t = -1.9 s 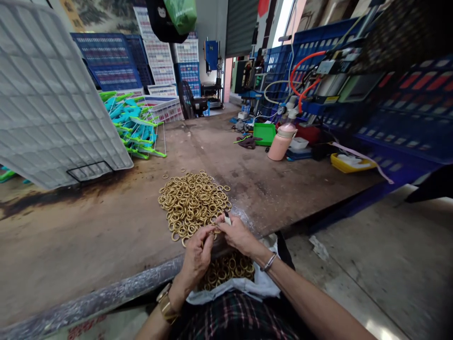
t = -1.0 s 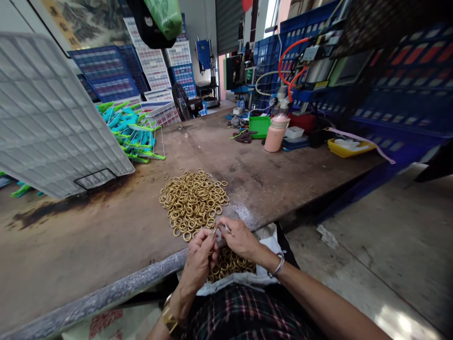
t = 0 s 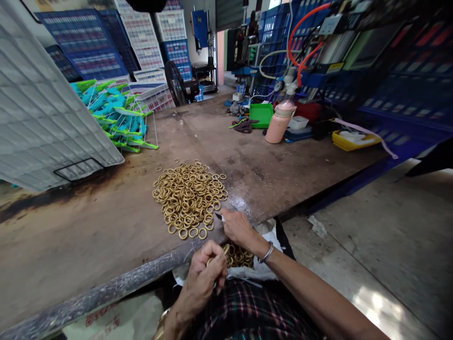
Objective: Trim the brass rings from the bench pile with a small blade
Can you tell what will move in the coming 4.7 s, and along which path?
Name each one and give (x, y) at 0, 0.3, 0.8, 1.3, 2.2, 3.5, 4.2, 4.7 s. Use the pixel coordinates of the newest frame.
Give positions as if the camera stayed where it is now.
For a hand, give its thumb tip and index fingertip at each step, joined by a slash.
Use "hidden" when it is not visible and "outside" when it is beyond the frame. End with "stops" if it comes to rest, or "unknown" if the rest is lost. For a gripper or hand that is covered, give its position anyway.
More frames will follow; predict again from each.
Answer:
small blade with white handle: (221, 217) (212, 217) (220, 212) (220, 220) (220, 222) (224, 217) (222, 225) (216, 238)
brass ring: hidden hidden (211, 222) (207, 224) (210, 230) (208, 236) hidden hidden
handful of brass rings: (211, 263) (202, 263) (198, 250) (195, 241) hidden hidden hidden hidden
left hand: (222, 249)/(219, 259) (206, 239)/(208, 247) (202, 229)/(201, 233) (205, 228)/(209, 232) (208, 231)/(210, 239) (207, 237)/(209, 245) stops
right hand: (227, 222)/(220, 219) (211, 217)/(213, 215) (212, 212)/(212, 216) (209, 220)/(210, 225) (211, 222)/(214, 233) (222, 219)/(220, 220) (212, 223)/(217, 235) (221, 239)/(214, 236)

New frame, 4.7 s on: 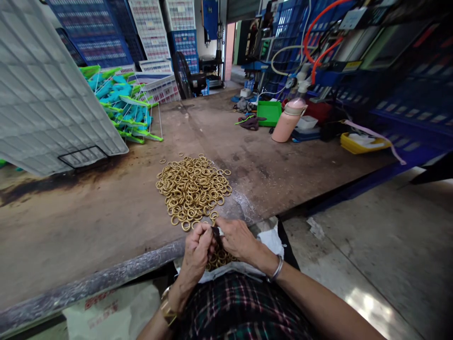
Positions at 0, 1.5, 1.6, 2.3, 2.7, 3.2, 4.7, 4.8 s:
small blade with white handle: (219, 231) hidden (228, 218) (228, 225) (227, 223) (217, 235) (227, 210) (226, 211)
brass ring: (214, 216) hidden (215, 219) (216, 232) (217, 231) (213, 232) hidden hidden
left hand: (212, 228)/(212, 237) (213, 252)/(212, 248) (213, 250)/(211, 245) (215, 232)/(215, 235) (215, 232)/(216, 239) (213, 230)/(213, 237) (207, 218)/(207, 220) (211, 219)/(211, 217)

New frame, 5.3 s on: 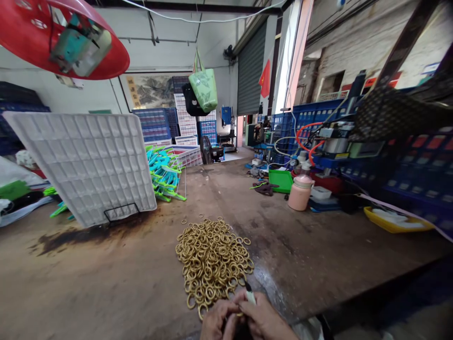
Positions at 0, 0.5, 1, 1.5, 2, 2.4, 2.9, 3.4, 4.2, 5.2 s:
small blade with white handle: (250, 294) (246, 289) (246, 294) (245, 300) (237, 310) (236, 312) (232, 298) (243, 298) (241, 300) (233, 315)
brass ring: (239, 314) (232, 295) (233, 304) (231, 307) (230, 307) (229, 311) (225, 316) hidden hidden hidden
brass ring: hidden hidden hidden hidden hidden hidden hidden (230, 289) (229, 309) (227, 308)
handful of brass rings: hidden hidden hidden hidden hidden hidden outside (220, 327) hidden hidden
left hand: (234, 315)/(242, 315) (237, 305)/(241, 317) (233, 306)/(235, 319) (230, 306)/(232, 318) (229, 305)/(230, 317) (234, 314)/(234, 334) (217, 310)/(218, 315) (221, 301)/(220, 304) (229, 305)/(231, 320) (225, 306)/(225, 318)
right hand: (236, 296)/(236, 302) (234, 294)/(241, 307) (233, 293)/(240, 312) (233, 293)/(236, 312) (245, 319)/(235, 315) (245, 314)/(237, 307) (234, 306)/(229, 292) (233, 292)/(233, 305) (230, 299)/(233, 314) (240, 321)/(231, 319)

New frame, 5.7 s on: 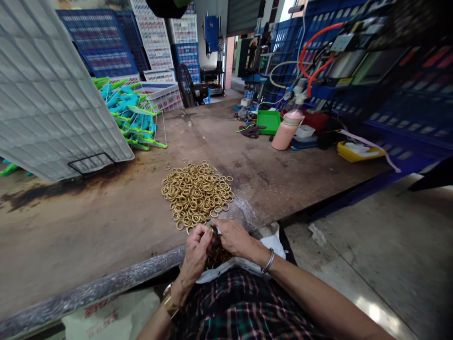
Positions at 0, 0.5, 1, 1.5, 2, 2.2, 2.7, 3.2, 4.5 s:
small blade with white handle: (217, 230) (227, 203) (220, 220) (223, 217) (221, 219) (223, 220) (215, 230) (213, 230) (218, 236)
brass ring: hidden hidden (212, 220) (209, 224) (211, 227) (211, 226) (208, 231) hidden hidden
handful of brass rings: hidden (204, 245) hidden hidden hidden hidden hidden (182, 252) hidden
left hand: (211, 231)/(210, 240) (208, 227)/(209, 230) (208, 223)/(208, 227) (208, 226)/(210, 227) (210, 227)/(211, 233) (209, 227)/(209, 234) (211, 231)/(210, 239) (184, 230)/(185, 235) (209, 261)/(212, 258)
right hand: (223, 233)/(216, 231) (227, 205)/(228, 202) (218, 222)/(210, 219) (212, 217)/(215, 231) (211, 219)/(212, 226) (214, 218)/(212, 225) (220, 231)/(215, 229) (210, 234)/(210, 226) (211, 255)/(208, 251)

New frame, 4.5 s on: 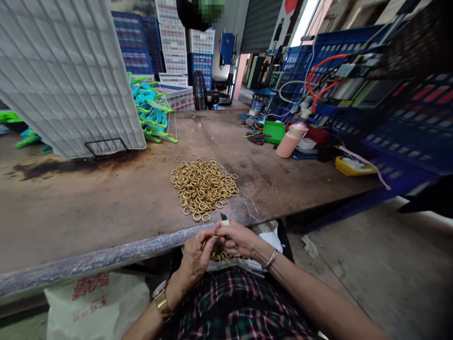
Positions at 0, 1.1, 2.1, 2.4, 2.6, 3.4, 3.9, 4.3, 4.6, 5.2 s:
small blade with white handle: (224, 220) (224, 231) (219, 233) (218, 235) (217, 236) (226, 222) (222, 204) (234, 205) (230, 211) (225, 216)
brass ring: (214, 237) (216, 231) (216, 231) (215, 232) (214, 233) (227, 239) hidden hidden hidden hidden
brass ring: hidden hidden hidden hidden hidden hidden hidden (220, 208) (214, 212) (215, 219)
handful of brass rings: hidden hidden hidden hidden hidden hidden (208, 244) (210, 232) (211, 231) hidden
left hand: (215, 241)/(218, 238) (216, 229)/(216, 239) (215, 231)/(214, 241) (215, 232)/(214, 242) (215, 231)/(215, 242) (224, 240)/(227, 253) (213, 226)/(214, 225) (214, 217)/(212, 217) (214, 213)/(215, 216) (217, 220)/(218, 224)
right hand: (217, 236)/(214, 233) (222, 232)/(218, 235) (223, 232)/(219, 231) (222, 235)/(217, 233) (221, 236)/(216, 235) (232, 224)/(225, 221) (228, 205)/(224, 202) (223, 204)/(224, 210) (218, 210)/(218, 216) (217, 213)/(217, 221)

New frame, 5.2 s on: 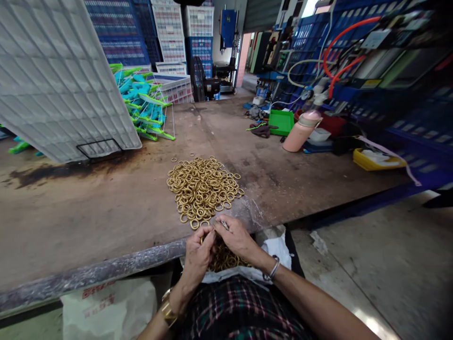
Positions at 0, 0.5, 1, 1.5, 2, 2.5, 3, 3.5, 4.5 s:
small blade with white handle: (224, 225) (226, 223) (218, 236) (229, 219) (230, 204) (234, 217) (257, 264) (249, 248) (231, 223)
brass ring: (213, 229) (214, 230) (212, 234) (227, 246) hidden hidden hidden hidden hidden
brass ring: hidden hidden hidden hidden hidden (226, 218) (243, 267) (234, 243) (219, 231)
handful of brass rings: hidden hidden hidden (211, 258) (219, 268) hidden hidden hidden hidden
left hand: (215, 231)/(217, 234) (214, 232)/(213, 238) (214, 231)/(213, 238) (224, 246)/(223, 255) (226, 247)/(225, 250) (231, 251)/(234, 246) (239, 273)/(248, 276) (237, 248)/(238, 255) (218, 232)/(221, 240)
right hand: (215, 222)/(216, 231) (216, 221)/(216, 232) (224, 237)/(216, 234) (234, 223)/(228, 219) (229, 205)/(231, 202) (233, 219)/(230, 216) (248, 262)/(246, 263) (241, 245)/(237, 245) (222, 223)/(219, 232)

